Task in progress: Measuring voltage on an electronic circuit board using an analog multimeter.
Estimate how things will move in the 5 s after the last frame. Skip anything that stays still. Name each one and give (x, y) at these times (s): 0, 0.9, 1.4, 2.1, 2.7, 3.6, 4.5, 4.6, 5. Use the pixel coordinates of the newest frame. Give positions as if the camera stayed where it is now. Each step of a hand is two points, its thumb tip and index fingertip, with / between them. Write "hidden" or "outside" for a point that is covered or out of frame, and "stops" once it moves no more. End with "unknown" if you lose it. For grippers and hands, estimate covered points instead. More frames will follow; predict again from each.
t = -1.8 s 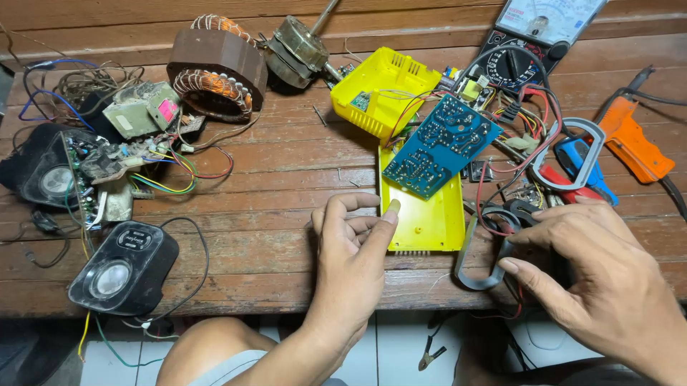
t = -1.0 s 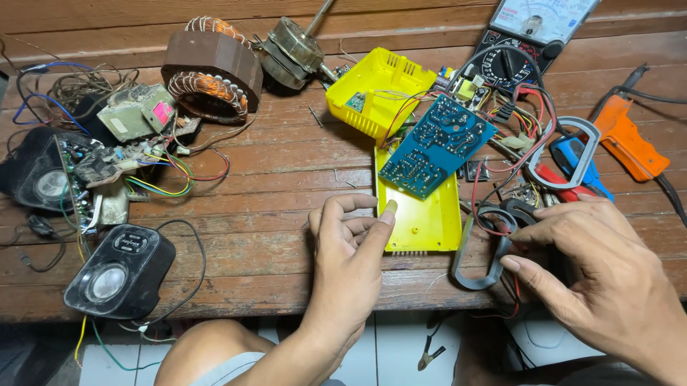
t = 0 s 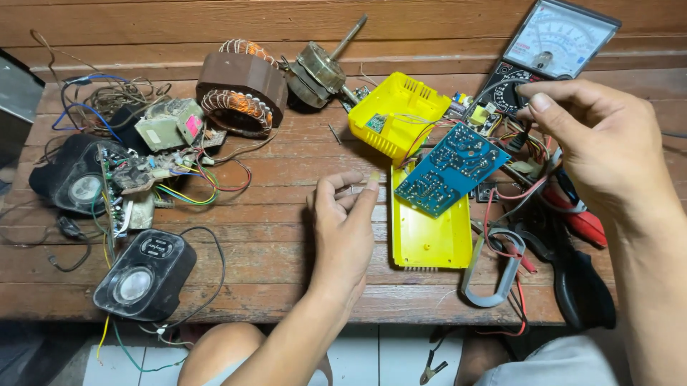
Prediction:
left hand: (371, 183)/(360, 179) (381, 193)/(371, 191) (378, 196)/(369, 190) (381, 197)/(370, 192) (379, 196)/(370, 192) (381, 198)/(370, 193) (379, 198)/(368, 192) (377, 194)/(366, 190) (369, 193)/(358, 186)
right hand: (531, 98)/(526, 89) (542, 122)/(538, 117) (535, 135)/(532, 117) (521, 138)/(523, 120) (516, 152)/(520, 138) (518, 155)/(521, 143) (527, 148)/(540, 131) (527, 147)/(544, 133) (534, 151)/(547, 142)

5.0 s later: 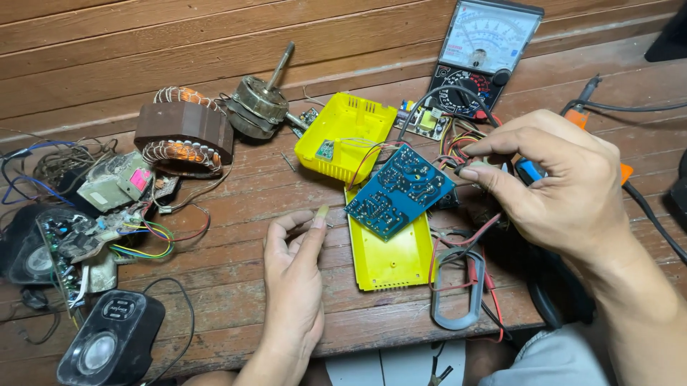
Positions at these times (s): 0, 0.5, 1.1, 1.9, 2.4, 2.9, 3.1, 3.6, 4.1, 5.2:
left hand: (319, 222)/(309, 215) (321, 221)/(311, 216) (322, 223)/(312, 218) (323, 221)/(312, 217) (325, 220)/(316, 218) (327, 220)/(316, 216) (326, 221)/(316, 217) (313, 220)/(301, 214) outside/(467, 375) (510, 365)/outside
right hand: (465, 161)/(477, 151) (462, 167)/(473, 160) (463, 163)/(470, 153) (462, 153)/(465, 143) (463, 158)/(464, 146) (480, 151)/(479, 133) (499, 157)/(501, 134) (586, 169)/(593, 157) (590, 273)/(589, 259) (633, 353)/(579, 314)

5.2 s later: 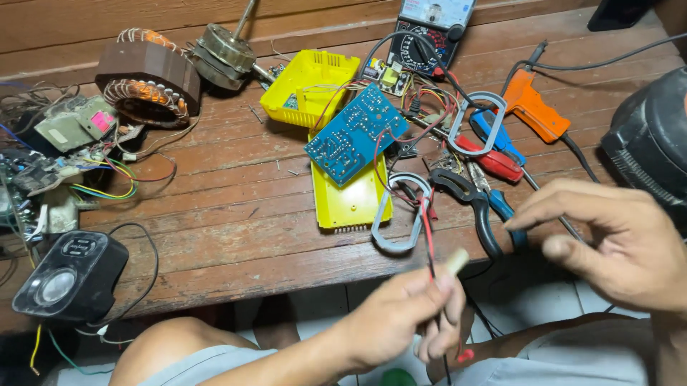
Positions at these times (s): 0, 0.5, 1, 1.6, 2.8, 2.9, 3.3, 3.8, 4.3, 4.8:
red multimeter probe: (464, 356) hidden hidden hidden (366, 203) (356, 189) (351, 181) (311, 168) (356, 126) (356, 124)
black multimeter probe: hidden hidden (461, 326) (489, 209) (441, 225) (509, 238) (498, 181) (476, 114) (440, 107) (434, 106)
left hand: (450, 278)/(453, 316) (373, 228)/(391, 257) (390, 242)/(410, 268) (495, 328)/outside (353, 184)/(361, 174) (341, 175)/(350, 162) (344, 164)/(350, 146) (326, 151)/(334, 119) (371, 124)/(363, 114) (361, 128)/(354, 122)
right hand: (546, 246)/(510, 229) (482, 313)/(494, 321) (431, 356)/(452, 350) (517, 253)/(468, 224) (432, 260)/(407, 237) (473, 274)/(458, 243) (464, 231)/(467, 185) (484, 134)/(486, 111) (443, 110)/(441, 97) (441, 108)/(436, 98)

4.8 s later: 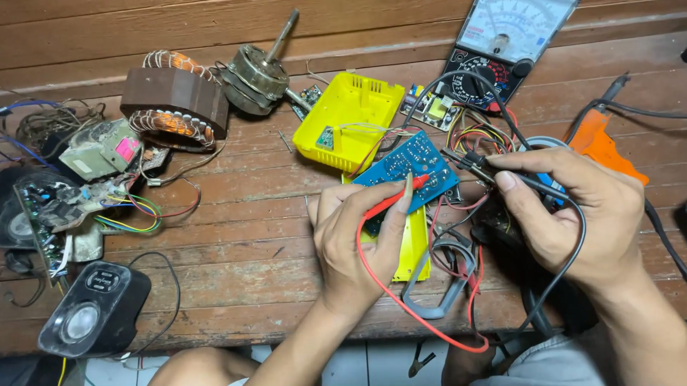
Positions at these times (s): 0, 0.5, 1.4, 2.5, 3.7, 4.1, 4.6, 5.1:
red multimeter probe: (401, 193) (427, 193) stops
black multimeter probe: (494, 172) (488, 169) (486, 171) (475, 175) stops
left hand: (406, 198)/(398, 190) (417, 208)/(423, 198) (416, 207)/(423, 198) stops
right hand: (503, 175)/(497, 162) (496, 175)/(492, 161) (493, 179)/(488, 164) (480, 183)/(469, 169) stops

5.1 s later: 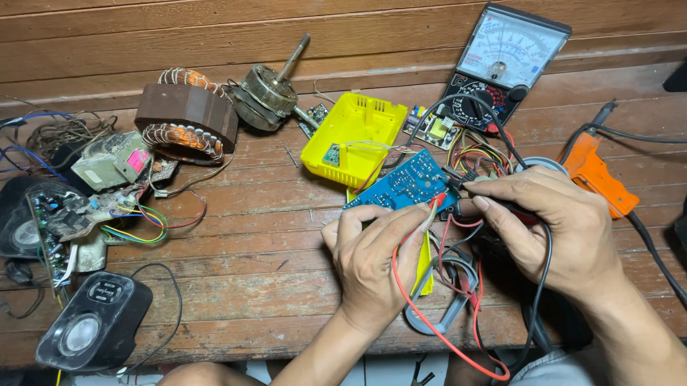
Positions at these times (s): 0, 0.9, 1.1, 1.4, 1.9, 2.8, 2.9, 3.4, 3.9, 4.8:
red multimeter probe: (432, 206) (431, 205) (431, 205) (431, 205) (431, 206) (416, 214) (414, 214) (398, 212) stops
black multimeter probe: (476, 192) (475, 193) (475, 193) (475, 193) (477, 191) (492, 192) (495, 194) (492, 199) (487, 199) (485, 194)
left hand: (419, 222)/(429, 216) (418, 220)/(429, 216) (419, 223)/(430, 217) (421, 222)/(430, 216) (420, 222)/(429, 215) (413, 219)/(414, 214) (411, 218)/(410, 215) (397, 214)/(396, 209) (401, 219)/(400, 213) (402, 219)/(402, 212)
right hand: (478, 201)/(470, 188) (477, 201)/(470, 188) (478, 202)/(470, 188) (478, 202)/(470, 188) (481, 199)/(470, 185) (492, 194)/(491, 183) (494, 196)/(495, 186) (491, 202)/(491, 188) (485, 203)/(483, 190) (484, 199)/(481, 189)

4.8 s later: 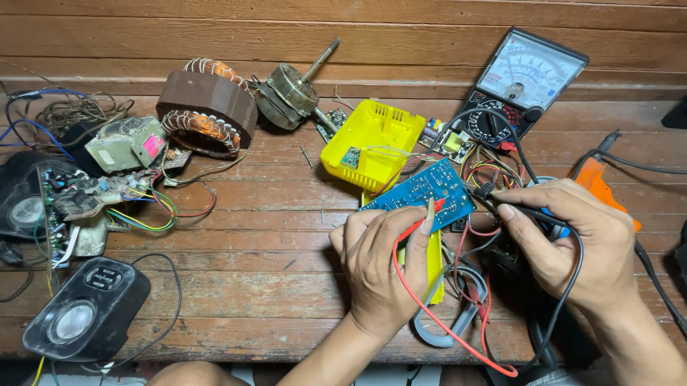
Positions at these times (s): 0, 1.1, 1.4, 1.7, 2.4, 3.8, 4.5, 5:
red multimeter probe: (424, 218) (426, 221) (425, 221) (429, 220) (438, 218) (425, 223) stops
black multimeter probe: (505, 204) (515, 225) (513, 214) (505, 209) (508, 209) (495, 205) stops
left hand: (425, 221)/(425, 214) (426, 224)/(426, 217) (428, 224)/(424, 219) (428, 223)/(427, 216) (433, 225)/(442, 214) (426, 225)/(425, 221) stops
right hand: (504, 208)/(501, 198) (511, 223)/(506, 221) (510, 216)/(510, 208) (505, 215)/(502, 202) (509, 211)/(504, 196) (503, 212)/(494, 198) stops

